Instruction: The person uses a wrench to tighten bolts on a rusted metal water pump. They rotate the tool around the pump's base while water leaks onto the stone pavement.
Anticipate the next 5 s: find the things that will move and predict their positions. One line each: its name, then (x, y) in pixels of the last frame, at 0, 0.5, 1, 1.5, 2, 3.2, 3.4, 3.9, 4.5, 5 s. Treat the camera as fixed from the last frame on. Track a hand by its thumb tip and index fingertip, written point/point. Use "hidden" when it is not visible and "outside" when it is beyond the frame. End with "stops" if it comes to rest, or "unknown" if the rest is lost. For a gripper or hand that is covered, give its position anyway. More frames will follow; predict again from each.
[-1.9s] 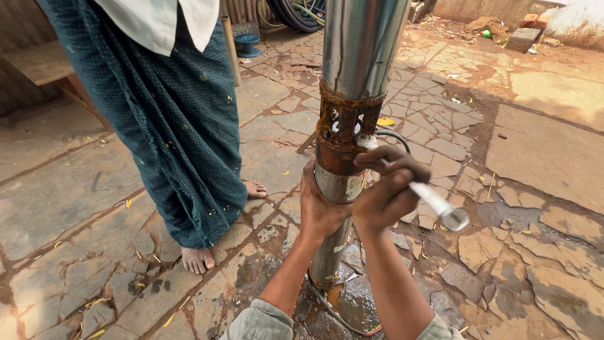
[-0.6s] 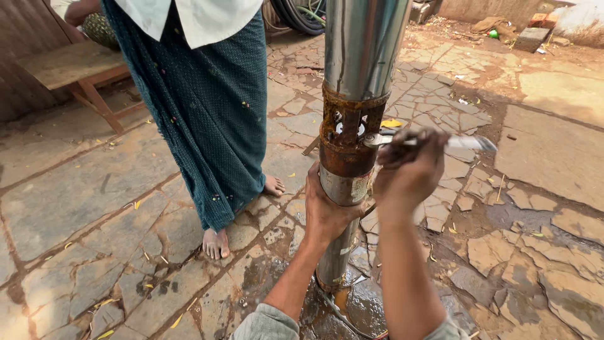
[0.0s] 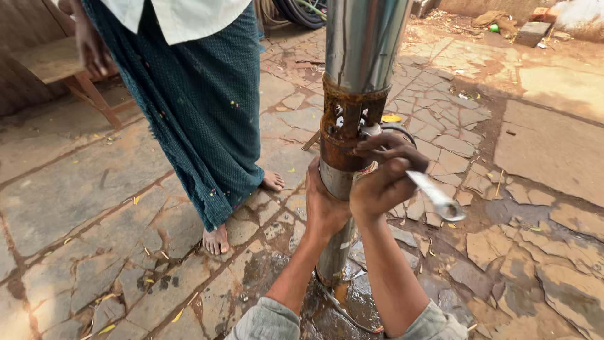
silver combination wrench: (410, 174) (436, 149) (452, 143) (439, 188) (438, 147) (448, 161) (463, 140) (412, 114) (414, 115) (366, 290)
right hand: (441, 164)/(419, 154) (463, 143)/(431, 146) (470, 148)/(441, 145) (443, 168)/(426, 155) (457, 137)/(428, 138) (447, 144)/(426, 145) (447, 123)/(437, 130) (378, 142)/(391, 140) (373, 140)/(384, 133) (467, 189)/(445, 197)

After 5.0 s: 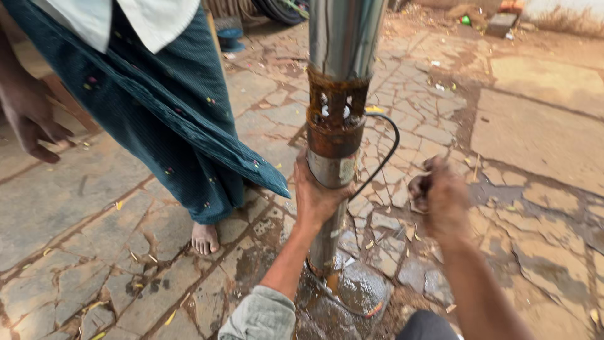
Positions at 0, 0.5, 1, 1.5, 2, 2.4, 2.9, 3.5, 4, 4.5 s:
silver combination wrench: (353, 269) (341, 335) outside (386, 262) (438, 158) (426, 122) (424, 110) (446, 165) (410, 161) (432, 111)
rusted steel cylindrical water pump: (335, 133) (332, 191) (328, 178) (340, 129) (339, 130) (342, 131) (343, 128) (344, 134) (342, 127) (345, 127)
left hand: (354, 185)/(310, 143) (349, 192)/(329, 176) (350, 188)/(311, 159) (359, 183)/(314, 142) (360, 182)/(315, 141) (359, 181)/(315, 141) (361, 180)/(315, 139) (362, 179)/(314, 139) (364, 178)/(315, 140) (365, 183)/(315, 140)
right hand: (440, 165)/(420, 174) (361, 318)/(367, 315) outside (385, 258)/(378, 264) (425, 151)/(406, 148) (442, 101)/(415, 107) (450, 107)/(425, 109) (448, 131)/(426, 131) (420, 132)/(403, 131) (433, 121)/(409, 125)

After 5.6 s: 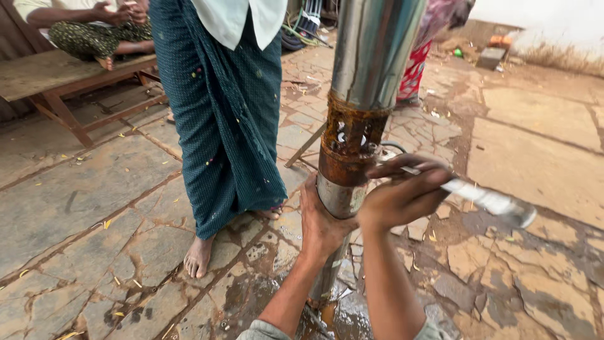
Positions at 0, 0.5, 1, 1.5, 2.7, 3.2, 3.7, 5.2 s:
silver combination wrench: (453, 186) (408, 147) (406, 137) (410, 138) (404, 138) hidden hidden (533, 234)
rusted steel cylindrical water pump: (349, 161) (352, 157) (352, 154) (353, 157) (350, 155) (349, 157) (342, 211) (344, 149)
left hand: (364, 213)/(319, 169) (362, 211)/(320, 167) (360, 214)/(316, 167) (359, 214)/(317, 168) (362, 214)/(316, 167) (358, 213)/(315, 169) (359, 217)/(336, 205) (343, 211)/(335, 166)
right hand: (445, 159)/(423, 152) (382, 144)/(390, 151) (374, 146)/(385, 148) (378, 146)/(389, 147) (375, 142)/(380, 135) (391, 145)/(400, 140) (375, 229)/(376, 224) (571, 236)/(538, 246)

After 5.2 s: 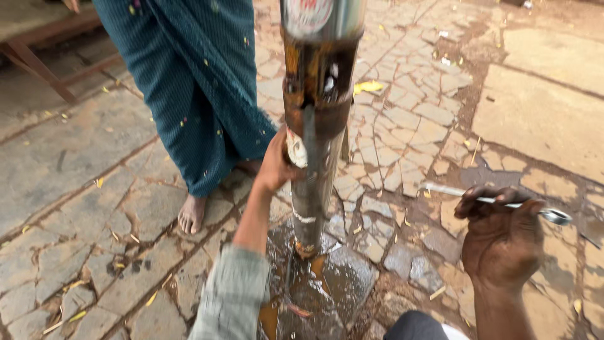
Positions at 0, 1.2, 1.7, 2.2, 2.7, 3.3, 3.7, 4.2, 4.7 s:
silver combination wrench: (495, 201) (405, 131) (399, 109) (395, 91) (391, 76) (387, 69) (392, 64) (371, 64) (368, 66)
rusted steel cylindrical water pump: (317, 109) (310, 113) (310, 114) (311, 114) (311, 115) (314, 124) stops
left hand: (313, 173)/(307, 126) (361, 130)/(360, 92) unknown
right hand: (533, 204)/(498, 213) (411, 120)/(423, 117) unknown

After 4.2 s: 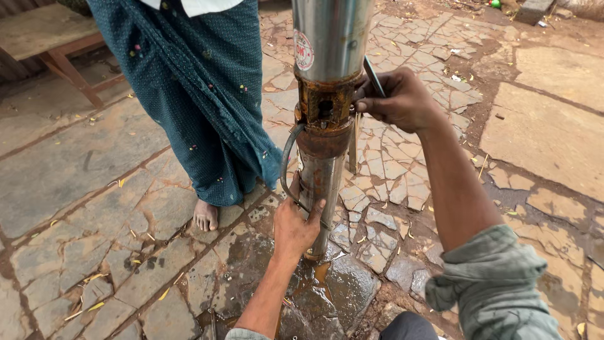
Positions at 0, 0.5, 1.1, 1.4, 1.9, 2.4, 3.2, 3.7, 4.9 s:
silver combination wrench: (376, 83) (373, 85) (430, 106) (415, 135) (417, 121) (414, 95) (382, 92) (390, 98) (411, 112)
left hand: (323, 202)/(294, 173) (325, 206)/(294, 173) (331, 202)/(296, 165) (331, 197)/(295, 162) stops
right hand: (356, 108)/(357, 102) (354, 114)/(357, 105) (430, 101)/(413, 102) (417, 135)/(400, 130) (420, 119)/(406, 115) (411, 91)/(398, 91) (398, 89)/(384, 87) (405, 93)/(390, 96) (421, 95)/(398, 96)

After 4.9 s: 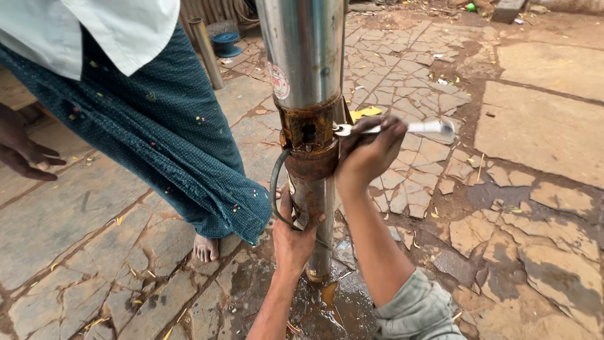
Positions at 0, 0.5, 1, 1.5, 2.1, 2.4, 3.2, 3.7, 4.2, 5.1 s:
silver combination wrench: (392, 128) (398, 132) (364, 115) (396, 137) (391, 127) (390, 126) (393, 129) (363, 114) (395, 138) (386, 125)
right hand: (399, 112)/(377, 114) (404, 132)/(383, 129) (386, 105)/(371, 110) (404, 123)/(383, 122) (398, 115)/(376, 113) (397, 110)/(379, 113) (396, 117)/(374, 114) (385, 111)/(365, 115) (399, 124)/(376, 121) (393, 115)/(372, 115)

